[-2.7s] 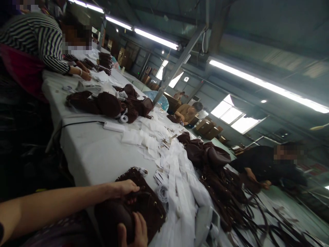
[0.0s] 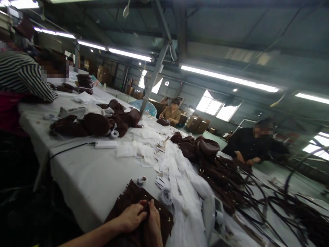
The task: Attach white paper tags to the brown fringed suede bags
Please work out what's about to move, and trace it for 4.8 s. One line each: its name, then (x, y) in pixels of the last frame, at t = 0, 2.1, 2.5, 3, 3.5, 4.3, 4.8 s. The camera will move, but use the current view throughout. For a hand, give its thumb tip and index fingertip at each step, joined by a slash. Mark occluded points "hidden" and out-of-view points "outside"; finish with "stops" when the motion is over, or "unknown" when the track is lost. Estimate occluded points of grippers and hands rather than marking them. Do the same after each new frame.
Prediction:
brown fringed suede bag: (140, 217) (140, 196) (137, 198) (140, 212) (138, 215) (135, 221) (134, 225)
white paper tag: hidden (126, 158) (121, 160) (141, 182) (139, 202) (139, 198) (139, 209)
right hand: (152, 199)/(144, 201) (152, 187)/(145, 195) stops

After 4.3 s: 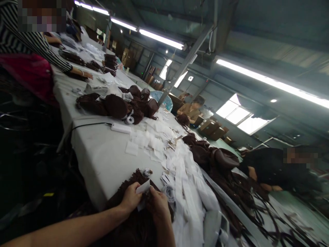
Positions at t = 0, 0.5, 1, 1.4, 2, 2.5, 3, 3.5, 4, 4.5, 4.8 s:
brown fringed suede bag: (138, 212) (137, 215) (137, 213) (137, 213) (137, 215) (137, 214) (136, 215) (137, 215) stops
white paper tag: (143, 190) (142, 201) (144, 207) (144, 204) (147, 208) (150, 208) (148, 199) (146, 199) (141, 205) (142, 201) (142, 200)
left hand: (144, 195)/(143, 191) (150, 188)/(150, 194) (148, 208)/(150, 200) (150, 195)/(150, 198) (151, 194)/(152, 198) (151, 200)/(153, 201) (151, 200)/(148, 205) (152, 199)/(147, 205) (147, 196)/(143, 198) (147, 195)/(145, 205) (145, 195)/(146, 200)
right hand: (152, 184)/(149, 193) (153, 197)/(149, 198) (151, 190)/(148, 198) (152, 195)/(149, 201) (152, 202)/(152, 204) (154, 204)/(153, 204) (149, 203)/(148, 201) (149, 207)/(147, 201) (147, 194)/(142, 198) stops

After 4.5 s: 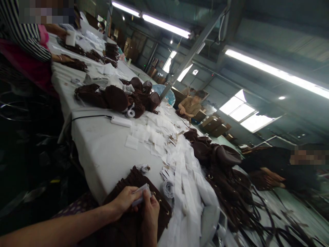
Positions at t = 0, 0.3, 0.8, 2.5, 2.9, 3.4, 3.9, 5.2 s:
brown fringed suede bag: (134, 213) (135, 211) (134, 212) (129, 222) (131, 220) (132, 220) (132, 224) (130, 216)
white paper tag: (141, 195) (141, 194) (142, 196) (137, 202) (138, 203) (137, 202) (138, 203) (137, 196)
left hand: (146, 189)/(143, 199) (144, 190)/(145, 194) (143, 198)/(147, 193) (141, 202)/(134, 212) (141, 202)/(134, 212) (142, 203)/(135, 211) (143, 203)/(137, 211) (141, 197)/(138, 204)
right hand: (147, 190)/(142, 195) (146, 191)/(142, 194) (147, 192)/(146, 205) outside outside outside outside (142, 196)/(140, 218)

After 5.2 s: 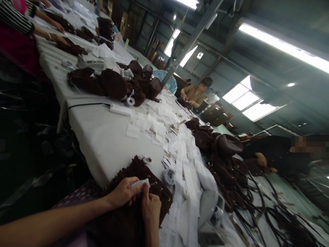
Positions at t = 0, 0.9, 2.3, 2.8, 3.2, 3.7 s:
left hand: (144, 185)/(141, 191) (141, 186)/(142, 183) (136, 186)/(137, 185) (137, 187)/(136, 187) (135, 194)/(138, 195) (138, 190)/(139, 188)
right hand: (145, 184)/(143, 204) (141, 186)/(138, 188) (139, 187)/(137, 186) (140, 187)/(137, 188) (144, 191)/(138, 196) (142, 189)/(137, 192)

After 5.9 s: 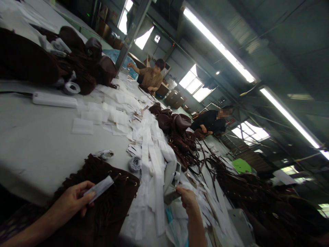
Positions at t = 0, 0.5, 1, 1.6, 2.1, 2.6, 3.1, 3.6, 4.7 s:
white paper tag: (100, 189) (100, 189) (101, 187) (102, 183) (102, 184) (101, 183) (102, 181) (103, 183) (103, 184)
left hand: (98, 190)/(96, 191) (98, 190)/(96, 192) (100, 187)/(99, 189) (100, 188)/(100, 189) (97, 191)/(99, 191) (99, 186)/(99, 188) (96, 182)/(99, 184) (99, 188)/(99, 189) (101, 180)/(100, 187)
right hand: (177, 186)/(178, 192) (179, 192)/(178, 196) (170, 199)/(169, 209) (102, 186)/(100, 195) (100, 184)/(101, 197) (100, 182)/(98, 196) (101, 187)/(98, 193) (99, 183)/(97, 188) (104, 188)/(99, 197)

